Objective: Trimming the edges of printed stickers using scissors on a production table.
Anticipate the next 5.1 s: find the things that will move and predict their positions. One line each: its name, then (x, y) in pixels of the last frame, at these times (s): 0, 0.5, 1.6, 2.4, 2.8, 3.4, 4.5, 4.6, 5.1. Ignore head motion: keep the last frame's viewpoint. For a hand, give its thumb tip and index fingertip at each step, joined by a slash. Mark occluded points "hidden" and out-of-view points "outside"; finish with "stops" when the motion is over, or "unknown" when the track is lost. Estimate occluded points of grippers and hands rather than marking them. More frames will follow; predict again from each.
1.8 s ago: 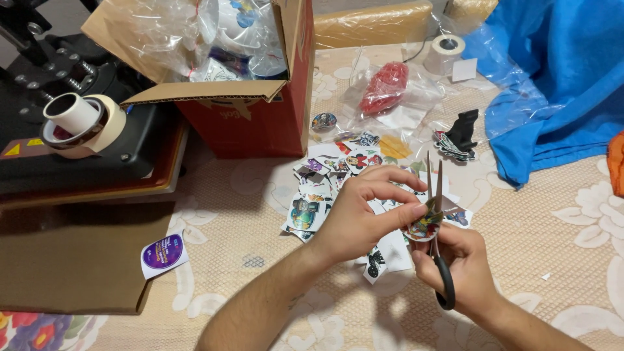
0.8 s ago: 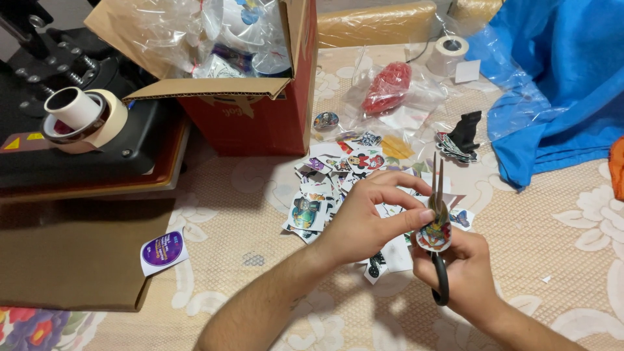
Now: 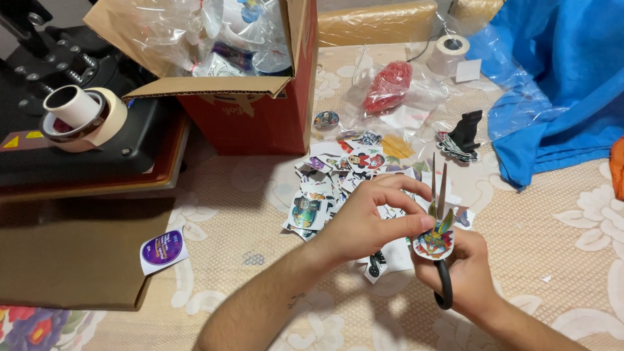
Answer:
black-handled scissors: (438, 226) (432, 225) (431, 226) (433, 226) (431, 226) (429, 228) (410, 223) (406, 221) (398, 225)
colorful cartoon rabbit sticker: (434, 239) (431, 237) (425, 234) (429, 242) (424, 242) (401, 225) (397, 178) (397, 178) (411, 164)
left hand: (430, 223)/(426, 226) (423, 207)/(418, 211) (423, 206)/(419, 211) (425, 213)/(421, 219) (420, 214)/(417, 218) (412, 200)/(407, 208) (406, 180)/(412, 165) (401, 182)/(411, 161) (403, 174)/(410, 153)
right hand: (413, 252)/(434, 264) (410, 254)/(423, 261) (406, 253)/(416, 257) (416, 258)/(429, 261) (414, 261)/(421, 258) (412, 251)/(418, 257) (391, 227)/(417, 214) (392, 232)/(414, 214) (475, 138)/(494, 132)

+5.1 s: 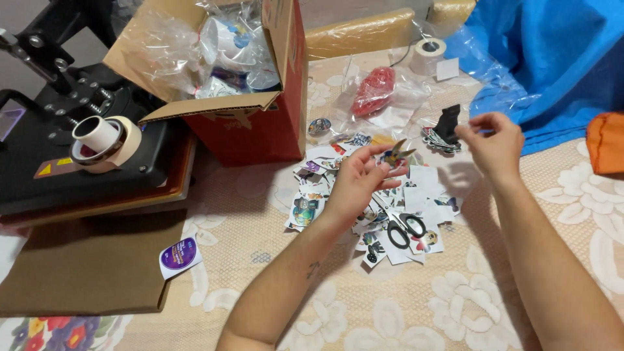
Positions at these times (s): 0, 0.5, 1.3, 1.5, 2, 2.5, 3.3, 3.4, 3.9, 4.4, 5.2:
black-handled scissors: (392, 216) (392, 216) (392, 216) (392, 216) (392, 216) (392, 216) (392, 216) (392, 216) (392, 216) (389, 209) (437, 196)
colorful cartoon rabbit sticker: (394, 157) (427, 136) (436, 132) (432, 132) hidden hidden hidden hidden hidden hidden hidden
black cat sticker: (447, 124) (450, 119) (467, 107) (452, 117) (446, 121) stops
white paper trimmings: hidden hidden hidden hidden hidden hidden (439, 288) (489, 292) hidden hidden hidden
left hand: (386, 166)/(392, 148) (419, 138)/(417, 135) (425, 133)/(425, 127) (425, 137)/(426, 131) (373, 180)/(375, 176) (354, 229)/(355, 226) (348, 222)/(350, 222) (347, 222)/(349, 223) (349, 222)/(351, 221) (344, 220)/(346, 217) (370, 199)/(373, 196)
right hand: (455, 130)/(472, 123) (443, 130)/(459, 121) (451, 117)/(478, 108) (440, 129)/(461, 117) (431, 130)/(451, 127) (415, 273)/(413, 257) (450, 291)/(459, 295) (500, 303)/(508, 304) (616, 288)/(608, 286) (402, 230)/(401, 211) (419, 210)/(436, 190)

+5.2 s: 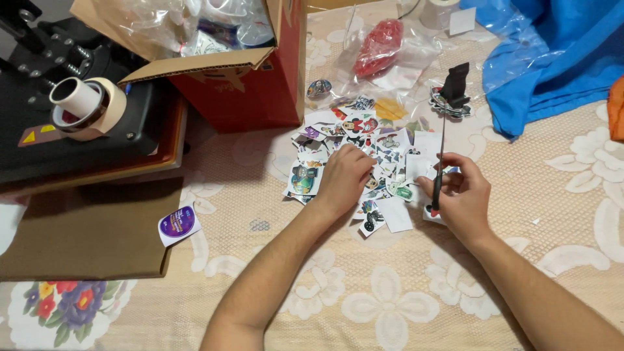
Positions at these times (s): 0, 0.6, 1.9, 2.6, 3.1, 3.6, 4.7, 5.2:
black-handled scissors: (441, 166) (436, 165) (440, 167) (484, 120) (491, 125) (474, 138) (420, 175) (421, 172)
small dark butterfly sticker: hidden (376, 152) (395, 171) (418, 156) (423, 160) (416, 172) (408, 150) (410, 151)
left hand: (371, 168)/(373, 165) (380, 160)/(379, 153) (395, 177)/(396, 170) (401, 151)/(408, 155) (413, 167)/(412, 162) (411, 171)/(408, 172) (394, 160)/(393, 160) (398, 161)/(398, 162)
right hand: (421, 180)/(440, 159) (420, 181)/(436, 165) (418, 184)/(437, 167) (435, 158)/(466, 132) (438, 161)/(470, 139) (422, 178)/(453, 150) (385, 207)/(402, 202) (385, 203)/(403, 201)

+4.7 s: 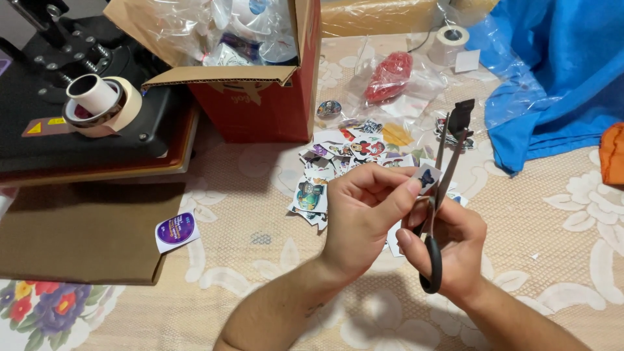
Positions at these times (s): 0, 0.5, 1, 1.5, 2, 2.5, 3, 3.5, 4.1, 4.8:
black-handled scissors: (435, 203) (436, 200) (434, 198) (430, 200) (425, 201) (425, 201) (429, 199) (432, 198) (427, 198) (413, 207)
small dark butterfly sticker: (427, 177) (430, 179) (429, 178) (423, 176) (419, 178) (419, 177) (425, 180) (427, 180) (419, 177) (401, 171)
left hand: (413, 186)/(412, 186) (417, 188)/(416, 188) (418, 186)/(419, 195) (410, 183)/(410, 179) (405, 179)/(404, 177) (409, 176)/(413, 170) (417, 183)/(424, 175) (419, 184)/(423, 185) (409, 177)/(414, 169) (392, 167)/(394, 160)
right hand: (399, 232)/(415, 228) (399, 228)/(416, 227) (399, 225)/(414, 227) (400, 227)/(412, 228) (397, 231)/(409, 231) (396, 231)/(408, 232) (399, 228)/(413, 229) (401, 225)/(414, 229) (399, 228)/(411, 231) (390, 239)/(403, 242)

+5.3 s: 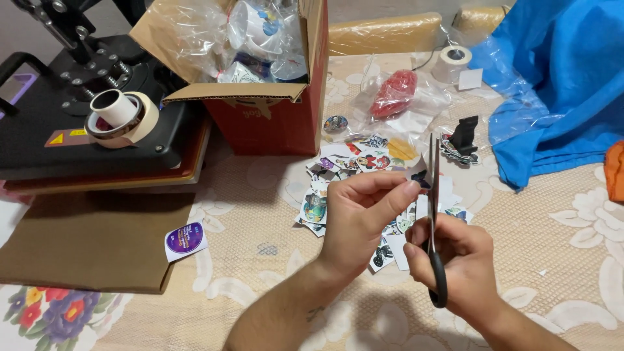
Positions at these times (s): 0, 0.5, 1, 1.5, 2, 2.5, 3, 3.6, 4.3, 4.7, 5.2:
black-handled scissors: (432, 216) (430, 216) (427, 217) (427, 216) (428, 217) (431, 216) (434, 214) (436, 213) (436, 210) (445, 212) (606, 195)
small dark butterfly sticker: (419, 177) (417, 181) (416, 184) (419, 185) (419, 189) (422, 195) (425, 195) (427, 194) (426, 192) (422, 193) (433, 196)
left hand: (414, 187)/(416, 184) (413, 190)/(413, 189) (409, 188)/(409, 184) (412, 191)/(410, 187) (414, 195)/(410, 192) (418, 200)/(417, 198) (420, 201)/(420, 199) (423, 204)/(422, 206) (426, 205)/(420, 212) (419, 203)/(415, 200) (431, 208)/(425, 201)
right hand: (406, 245)/(417, 248) (402, 247)/(416, 247) (402, 246)/(414, 247) (402, 247)/(413, 246) (406, 248)/(418, 248) (407, 248)/(419, 244) (407, 246)/(423, 245) (407, 242)/(425, 246) (411, 242)/(422, 243) (416, 242)/(428, 244) (539, 230)/(549, 202)

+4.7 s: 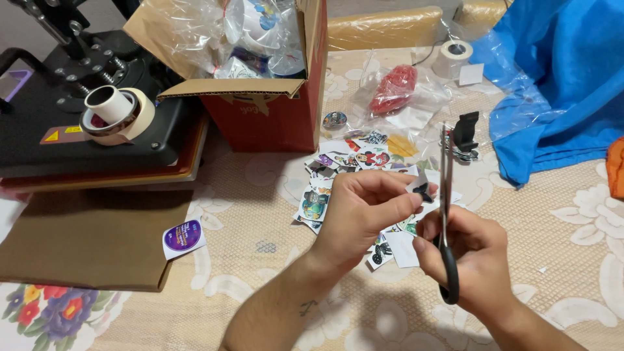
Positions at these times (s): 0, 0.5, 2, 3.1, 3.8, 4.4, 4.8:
black-handled scissors: (445, 210) (609, 192) (432, 206) (434, 203) (425, 209) stops
left hand: (418, 200)/(414, 197) (430, 206)/(424, 199) (411, 187)/(401, 170) (415, 188)/(403, 176) (406, 183)/(394, 166) (409, 189)/(396, 169) (410, 188)/(395, 169)
right hand: (415, 240)/(427, 242) (539, 227)/(550, 199) (399, 233)/(399, 209) (403, 230)/(418, 232) (405, 242)/(416, 244) stops

